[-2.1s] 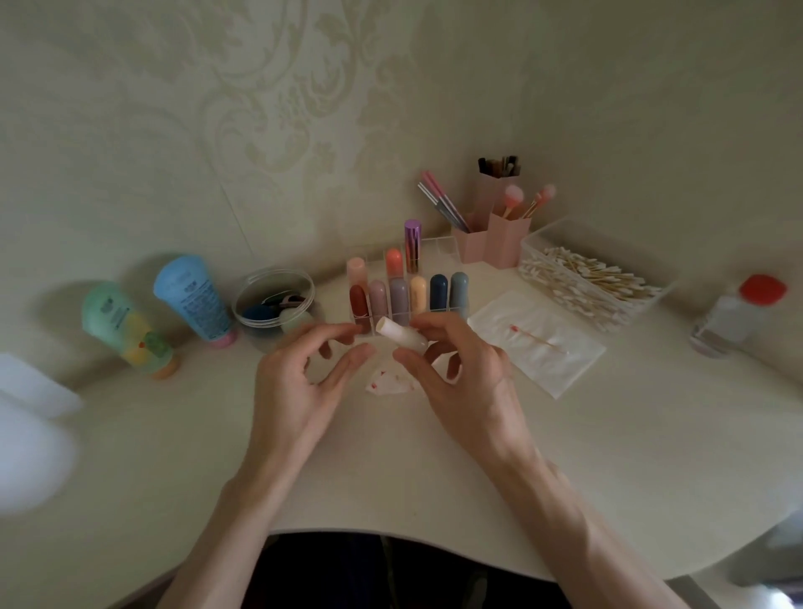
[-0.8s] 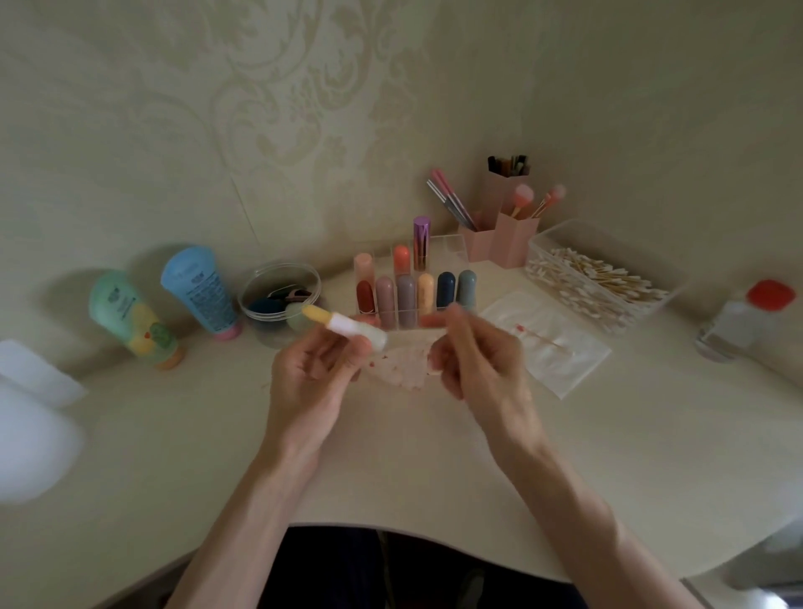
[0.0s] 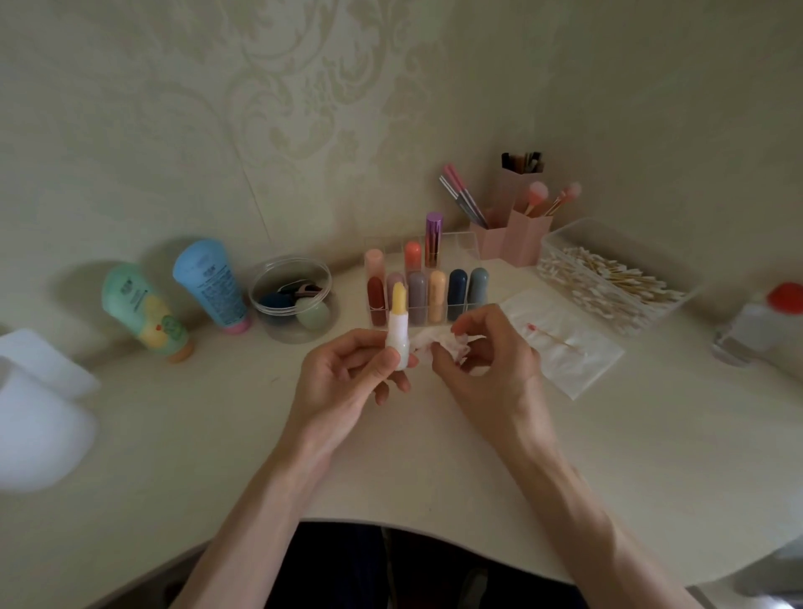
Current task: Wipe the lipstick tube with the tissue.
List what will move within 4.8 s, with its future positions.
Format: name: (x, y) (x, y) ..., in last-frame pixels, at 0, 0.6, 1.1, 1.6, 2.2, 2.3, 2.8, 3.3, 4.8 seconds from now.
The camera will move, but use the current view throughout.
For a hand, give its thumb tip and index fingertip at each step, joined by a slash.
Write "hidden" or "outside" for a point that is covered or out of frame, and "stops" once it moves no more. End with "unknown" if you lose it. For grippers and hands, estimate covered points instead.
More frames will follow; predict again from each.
white lipstick tube with yellow bullet: (398, 329) (397, 331) (398, 330) (412, 341) (412, 351) (411, 354) (419, 337) (429, 330) (416, 336)
crumpled stained tissue: (439, 344) (420, 363) (411, 362) (410, 378) (406, 391) (406, 394) (412, 379) (420, 364) (406, 338)
left hand: (395, 353)/(399, 341) (384, 344)/(404, 346) (385, 343)/(404, 355) (402, 363)/(406, 363) (393, 355)/(410, 374) (393, 360)/(413, 380) (406, 349)/(417, 369) (413, 357)/(410, 347) (392, 355)/(405, 359)
right hand: (435, 352)/(456, 331) (429, 343)/(410, 340) (438, 346)/(405, 345) (423, 366)/(412, 346) (411, 366)/(400, 353) (412, 368)/(398, 355) (421, 348)/(402, 349) (429, 344)/(408, 349) (420, 349)/(408, 339)

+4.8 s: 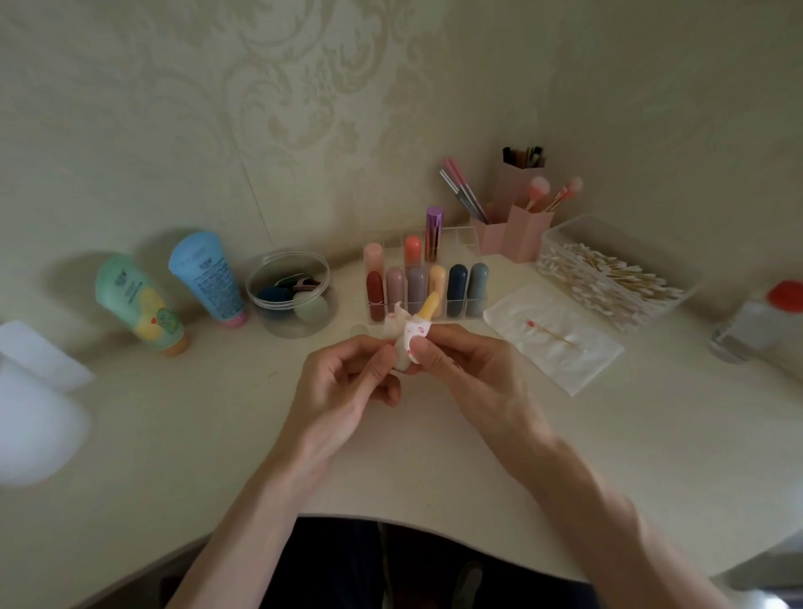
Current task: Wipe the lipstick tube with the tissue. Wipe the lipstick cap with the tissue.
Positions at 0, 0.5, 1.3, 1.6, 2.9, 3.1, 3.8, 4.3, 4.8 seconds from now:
white lipstick tube with yellow bullet: (415, 331) (424, 335) (428, 332) (428, 336) (408, 320) (409, 334) (438, 322) stops
crumpled stained tissue: (406, 333) (406, 335) (415, 333) (415, 336) (455, 331) (491, 319) (499, 318) (488, 335) (431, 342)
left hand: (391, 350)/(404, 354) (406, 362)/(402, 355) (410, 361)/(402, 348) (403, 356)/(398, 341) (423, 343)/(414, 332) (427, 346)/(420, 340) (449, 336)/(437, 331) (418, 352)/(406, 331) (355, 347)/(353, 312)
right hand: (420, 344)/(407, 334) (412, 352)/(396, 340) (420, 347)/(402, 340) (413, 352)/(402, 346) (442, 328)/(441, 335) (479, 309)/(476, 324) (492, 305)/(488, 333) (518, 295)/(484, 337) (443, 333)/(428, 346)

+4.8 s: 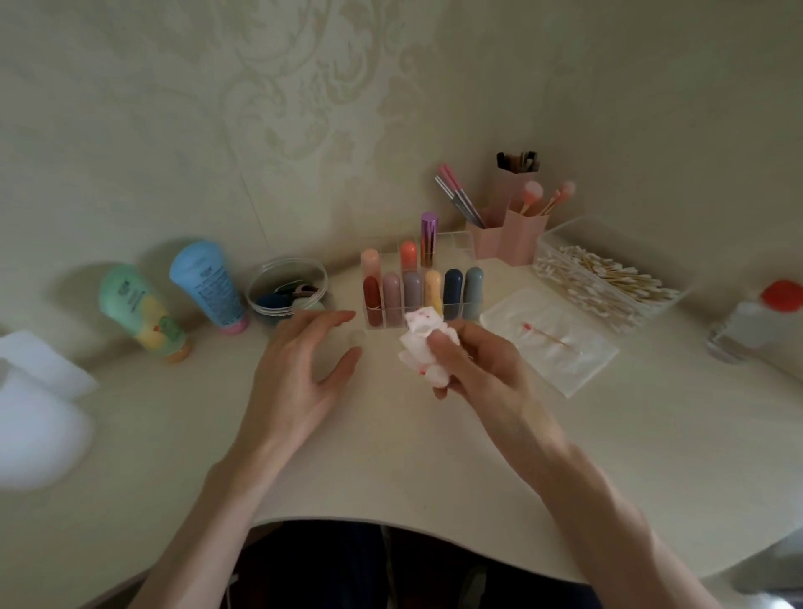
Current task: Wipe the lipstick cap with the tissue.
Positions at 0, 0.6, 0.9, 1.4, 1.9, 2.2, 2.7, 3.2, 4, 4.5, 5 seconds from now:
translucent lipstick cap: hidden (366, 338) (379, 351) (375, 357) (386, 355) (377, 351) (380, 357) stops
crumpled stained tissue: (425, 345) (429, 374) (425, 377) (414, 383) (423, 373) (403, 383) (402, 387) (412, 378) (417, 382) stops
left hand: (352, 352)/(350, 317) (370, 351)/(367, 327) (378, 360)/(381, 342) (376, 366)/(378, 349) (378, 350)/(394, 355) (365, 345)/(383, 354) (379, 366)/(390, 353) (374, 351)/(393, 348) (379, 354)/(387, 346) (370, 348)/(389, 360) (380, 355)/(392, 362)
right hand: (437, 336)/(423, 349) (420, 357)/(422, 359) (408, 363)/(409, 355) (395, 376)/(390, 364) (408, 363)/(403, 356) (409, 358)/(385, 355) (400, 376)/(397, 371) (405, 366)/(400, 361) stops

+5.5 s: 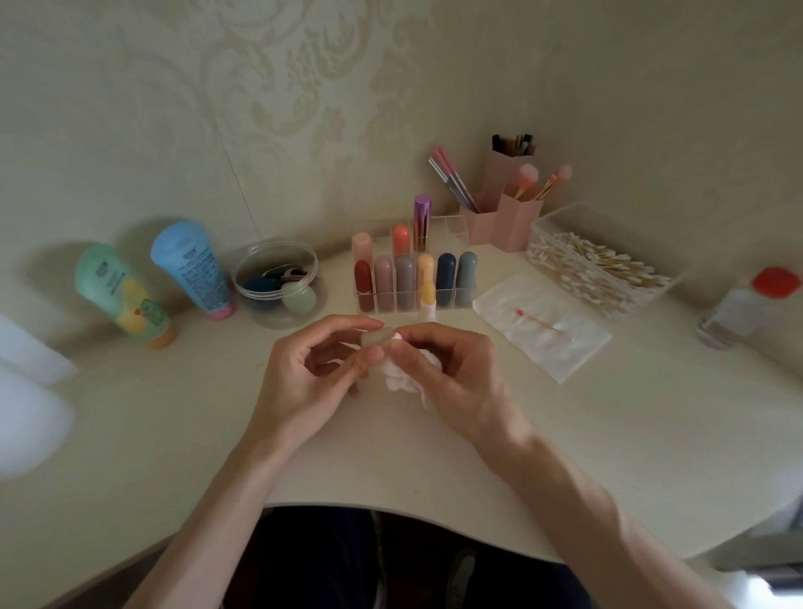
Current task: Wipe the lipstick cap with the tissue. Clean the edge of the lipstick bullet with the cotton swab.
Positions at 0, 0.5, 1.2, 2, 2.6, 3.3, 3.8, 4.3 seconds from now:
white lipstick tube with yellow bullet: (428, 309) (428, 309) (428, 309) (428, 309) (428, 309) (431, 308) (413, 295) (397, 311)
translucent lipstick cap: (375, 339) (374, 339) (375, 344) (332, 337) hidden hidden hidden hidden
crumpled stained tissue: (409, 370) (408, 371) (407, 377) (414, 370) (436, 379) stops
red-stained cotton swab: (541, 323) (541, 323) (541, 323) (541, 323) (541, 323) (539, 320) (488, 299) (437, 333)
left hand: (376, 348)/(379, 327) (380, 358)/(381, 319) (378, 358)/(379, 334) (341, 347)/(352, 315) (393, 321)/(384, 302) (442, 319)/(426, 315) (417, 320)/(420, 315) (398, 342)/(411, 330)
right hand: (398, 349)/(391, 348) (393, 352)/(388, 345) (395, 354)/(388, 352) (405, 362)/(397, 343) (456, 340)/(450, 339) (549, 317)/(556, 318) (494, 305)/(487, 301) (431, 336)/(428, 335)

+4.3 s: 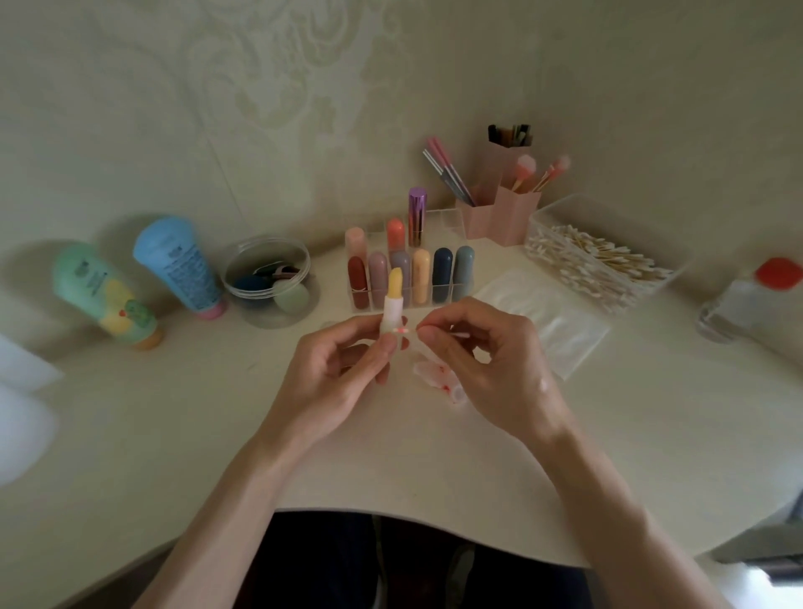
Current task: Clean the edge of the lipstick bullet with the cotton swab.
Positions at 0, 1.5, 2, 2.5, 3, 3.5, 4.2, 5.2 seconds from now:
white lipstick tube with yellow bullet: (393, 309) (401, 324) (390, 326) (391, 328) (392, 327) (384, 331) (382, 323) (392, 325)
red-stained cotton swab: (434, 331) (422, 340) (413, 346) (412, 346) (414, 346) (407, 349) (412, 343) (414, 343)
left hand: (394, 340)/(407, 328) (402, 353)/(414, 323) (396, 350)/(386, 334) (404, 366)/(404, 330) (396, 352)/(394, 328) (406, 368)/(400, 335) (389, 353)/(383, 327) (390, 350)/(386, 329)
right hand: (427, 334)/(425, 333) (422, 338)/(416, 343) (413, 342)/(404, 342) (412, 341)/(406, 343) (414, 343)/(407, 347) (405, 351)/(401, 352) (411, 341)/(403, 339) (414, 340)/(407, 338)

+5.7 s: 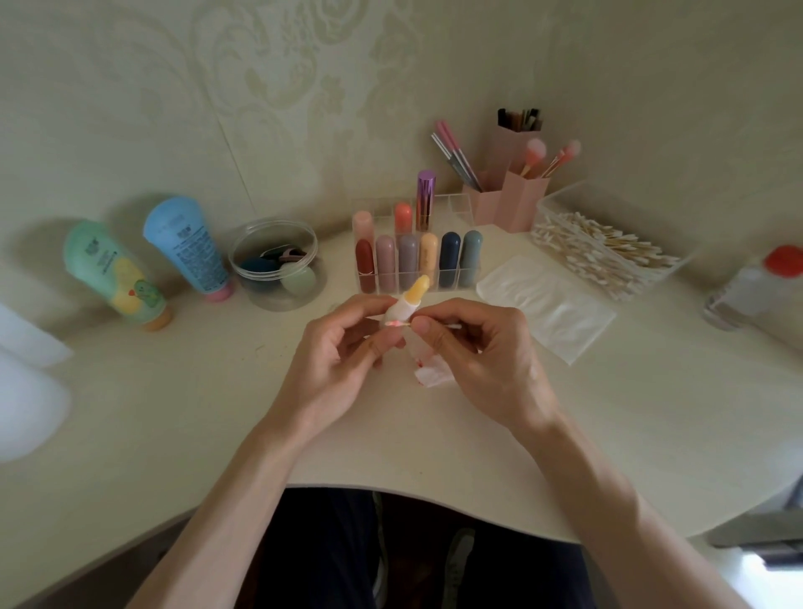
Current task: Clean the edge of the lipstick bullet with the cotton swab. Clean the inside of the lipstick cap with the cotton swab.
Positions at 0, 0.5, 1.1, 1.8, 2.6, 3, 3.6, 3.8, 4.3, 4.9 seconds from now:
white lipstick tube with yellow bullet: (401, 310) (400, 310) (402, 303) (383, 287) (406, 294) (411, 286) stops
translucent lipstick cap: (337, 309) (337, 309) (337, 309) (337, 309) (337, 309) (337, 309) (337, 309) (338, 311) (373, 310) (385, 322)
red-stained cotton swab: (424, 324) (421, 325) (424, 321) (456, 307) (492, 297) (492, 296) (472, 306) (466, 310) (421, 320) (410, 322)
left hand: (400, 332)/(407, 306) (393, 325)/(398, 307) (395, 322)/(404, 296) (373, 309)/(388, 291) (412, 307)/(403, 299) (418, 302)/(406, 296) (348, 319)/(333, 291) (343, 316)/(336, 306) (356, 310)/(371, 294) (369, 320)/(384, 317)
right hand: (420, 323)/(413, 321) (420, 322)/(412, 322) (421, 318)/(413, 313) (449, 307)/(440, 308) (487, 289)/(481, 291) (486, 288)/(480, 291) (465, 301)/(454, 305) (460, 307)/(447, 310) (444, 321)/(424, 313) (438, 321)/(420, 314)

